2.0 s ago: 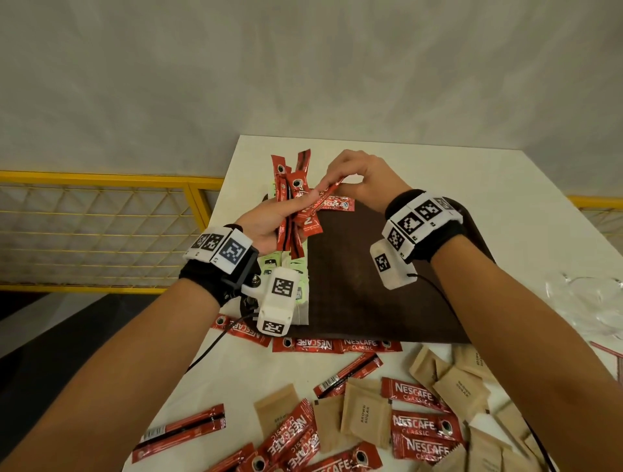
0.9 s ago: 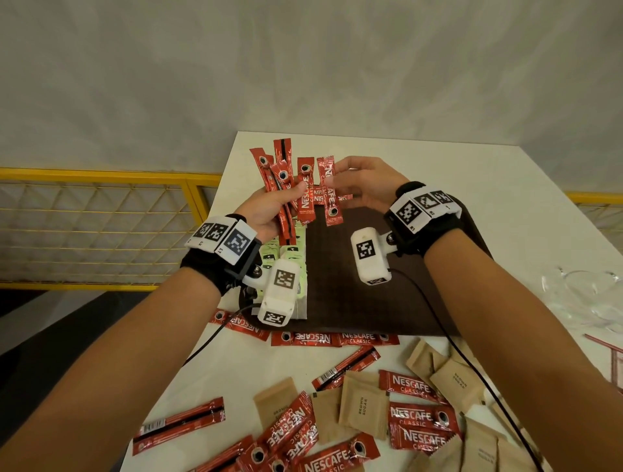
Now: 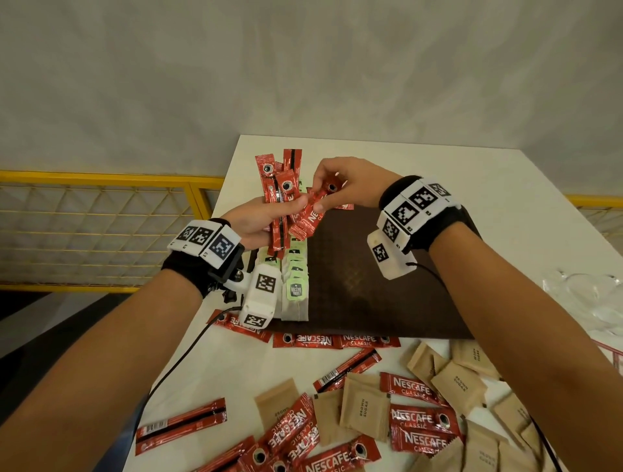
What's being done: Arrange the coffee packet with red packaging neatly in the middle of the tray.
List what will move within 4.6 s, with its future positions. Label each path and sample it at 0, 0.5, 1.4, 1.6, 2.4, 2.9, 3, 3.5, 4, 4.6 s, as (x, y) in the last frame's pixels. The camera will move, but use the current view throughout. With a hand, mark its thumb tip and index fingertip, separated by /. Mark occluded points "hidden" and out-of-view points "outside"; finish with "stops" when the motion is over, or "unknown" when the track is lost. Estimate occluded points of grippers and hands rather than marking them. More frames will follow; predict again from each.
bunch of red Nescafe packets: (279, 202) (287, 207) (289, 199) (286, 193) (266, 196) (243, 193) (239, 195) stops
red Nescafe packet: (316, 207) (310, 204) (328, 198) (332, 198) (341, 203) (341, 211) (339, 211) (330, 210) (335, 218) (335, 218)
red Nescafe packet: hidden hidden hidden (317, 187) (329, 198) (334, 207) (332, 207) (326, 209) (327, 208) (326, 215)
left hand: (309, 199)/(317, 199) (306, 184)/(323, 206) (314, 206)/(319, 194) (313, 196)/(316, 186) (292, 190)/(291, 190) (264, 183)/(263, 182) (260, 184)/(259, 182) stops
right hand: (311, 208)/(313, 190) (310, 206)/(311, 189) (324, 198)/(328, 183) (324, 193)/(340, 176) (332, 204)/(330, 194) (340, 214)/(341, 201) (337, 214)/(340, 202) (329, 210)/(335, 201) (331, 211)/(331, 204) (329, 213)/(332, 209)

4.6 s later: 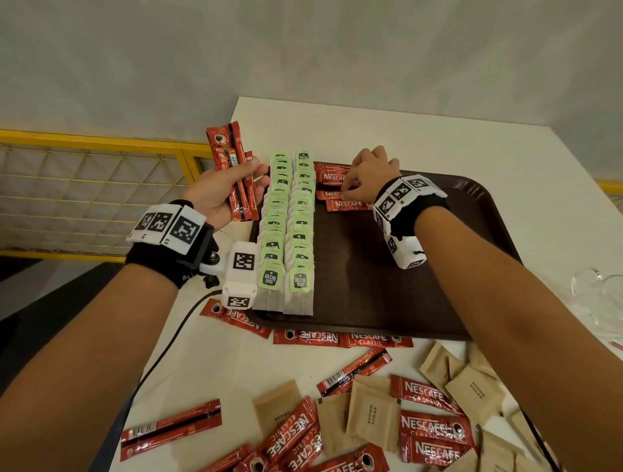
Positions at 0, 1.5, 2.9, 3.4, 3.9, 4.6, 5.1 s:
bunch of red Nescafe packets: (235, 172) (235, 174) (251, 168) (237, 166) (239, 164) (267, 172) (252, 168)
red Nescafe packet: (348, 205) (339, 196) (339, 189) (333, 176) (335, 180) (344, 190) hidden
red Nescafe packet: (335, 195) (335, 187) (338, 183) hidden hidden hidden hidden
red Nescafe packet: hidden hidden (290, 177) (278, 174) (280, 173) (305, 172) (342, 195)
red Nescafe packet: hidden hidden hidden hidden hidden (307, 193) (296, 178)
left hand: (257, 159)/(256, 159) (257, 162)/(254, 162) (275, 158)/(272, 160) (261, 155)/(258, 158) (263, 155)/(259, 158) (294, 169)/(290, 169) (277, 163)/(276, 162)
right hand: (338, 193)/(341, 189) (342, 202)/(343, 192) (351, 195)/(351, 185) (344, 175)/(343, 171) (347, 168)/(339, 168) (316, 164)/(314, 171) (350, 192)/(349, 190)

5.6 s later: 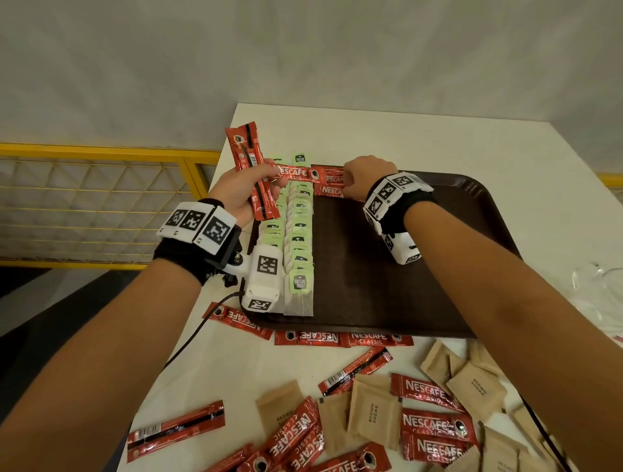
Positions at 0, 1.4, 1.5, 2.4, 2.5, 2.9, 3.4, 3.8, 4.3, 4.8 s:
bunch of red Nescafe packets: (254, 172) (257, 174) (259, 176) (281, 170) (265, 172) (280, 192) (265, 181) (280, 181) (249, 177) (253, 181)
red Nescafe packet: (296, 173) (333, 194) (334, 194) (342, 200) (342, 200) (342, 200) (342, 200) (342, 200) hidden hidden
red Nescafe packet: hidden hidden hidden (292, 168) (299, 164) (338, 176) (341, 168) (333, 166) (339, 201) (336, 196)
red Nescafe packet: hidden hidden hidden hidden hidden hidden (299, 183) (301, 169) (266, 161) (269, 164)
left hand: (277, 169)/(274, 165) (282, 172)/(278, 164) (284, 173)/(280, 166) (288, 148)/(309, 157) (282, 146)/(302, 155) (309, 178)/(321, 177) (290, 186)/(295, 173) (304, 177)/(314, 167) (271, 170)/(277, 163) (273, 172)/(279, 165)
right hand: (342, 187)/(349, 182) (338, 187)/(335, 183) (336, 189)/(334, 183) (294, 189)/(300, 187) (305, 187)/(311, 183) (339, 180)/(340, 162) (354, 179)/(354, 172) (329, 174)/(328, 159) (350, 208)/(346, 198) (345, 198)/(343, 190)

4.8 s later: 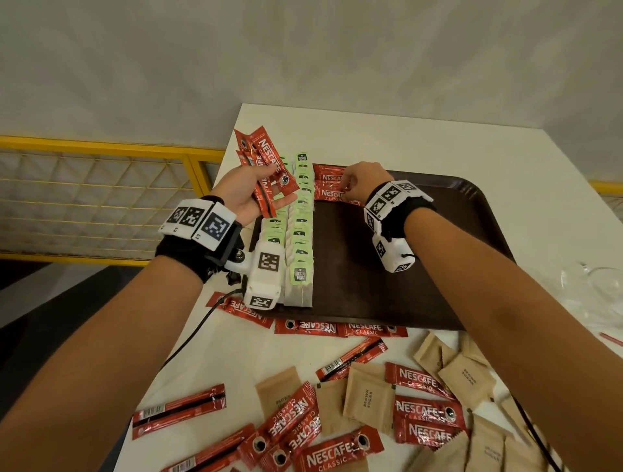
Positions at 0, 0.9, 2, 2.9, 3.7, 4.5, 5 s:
bunch of red Nescafe packets: (258, 176) (263, 180) (265, 186) (265, 164) (252, 185) (277, 180) (300, 177)
red Nescafe packet: (274, 161) (345, 195) (340, 199) (347, 212) hidden hidden hidden
red Nescafe packet: hidden hidden hidden (314, 189) (337, 204) (342, 210) (342, 210)
left hand: (277, 168)/(283, 162) (278, 153)/(286, 166) (269, 161)/(286, 174) (291, 152)/(293, 175) (262, 170)/(263, 182) (287, 158)/(297, 173) (319, 180)/(322, 175)
right hand: (345, 196)/(343, 188) (365, 206)/(361, 199) (355, 200)/(355, 194) (321, 196)/(311, 190) (346, 204)/(346, 198) (304, 170)/(313, 178) (323, 187)/(320, 171)

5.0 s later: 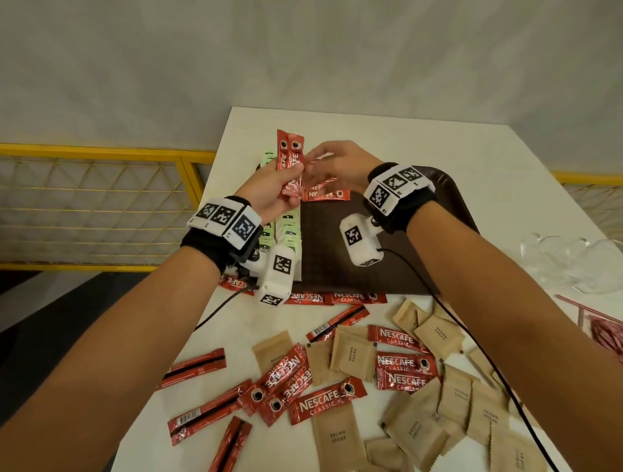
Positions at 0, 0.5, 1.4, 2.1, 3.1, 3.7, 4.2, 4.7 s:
bunch of red Nescafe packets: (286, 164) (264, 166) hidden hidden hidden hidden hidden hidden
red Nescafe packet: (295, 165) (325, 188) (329, 200) (331, 206) (326, 200) stops
left hand: (303, 165)/(305, 161) (270, 159)/(280, 172) (323, 186)/(322, 180) (241, 212)/(238, 213) (251, 212)/(253, 207) stops
right hand: (307, 171)/(304, 159) (339, 176)/(333, 175) (338, 179)/(327, 172) (338, 205)/(338, 198) (332, 194)/(339, 187) (342, 188)/(351, 175) (320, 198)/(323, 169) (320, 201)/(320, 171)

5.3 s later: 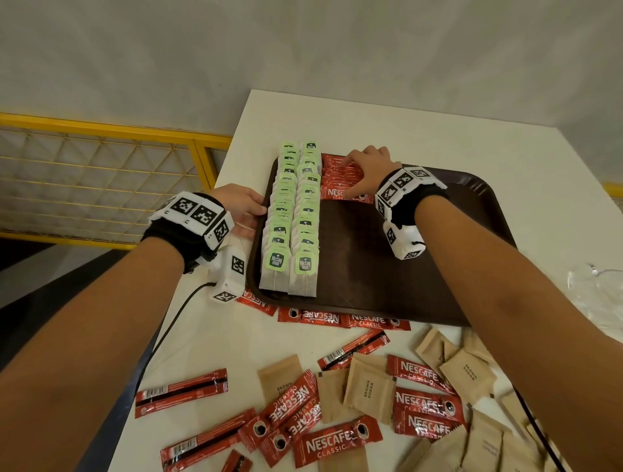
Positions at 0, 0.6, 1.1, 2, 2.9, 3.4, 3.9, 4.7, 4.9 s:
red Nescafe packet: (249, 300) (249, 300) (249, 300) (249, 300) (249, 300) (249, 300) (250, 307) (233, 300) (227, 305)
red coffee packet with barcode: (182, 392) (182, 392) (182, 392) (182, 392) (182, 392) (182, 392) (182, 392) (219, 380) hidden
left hand: (265, 213)/(269, 205) (265, 213)/(269, 205) (266, 214)/(268, 207) (266, 215)/(269, 208) (267, 214)/(269, 207) (266, 209)/(269, 211) (243, 325)/(240, 298) (225, 387)/(219, 388) (234, 410)/(228, 388)
right hand: (344, 194)/(345, 163) (349, 193)/(359, 170) (361, 214)/(372, 190) (355, 207)/(373, 196) (359, 205)/(374, 193) (358, 207)/(375, 191) (301, 303)/(300, 296) (238, 306)/(227, 290) (233, 313)/(218, 301)

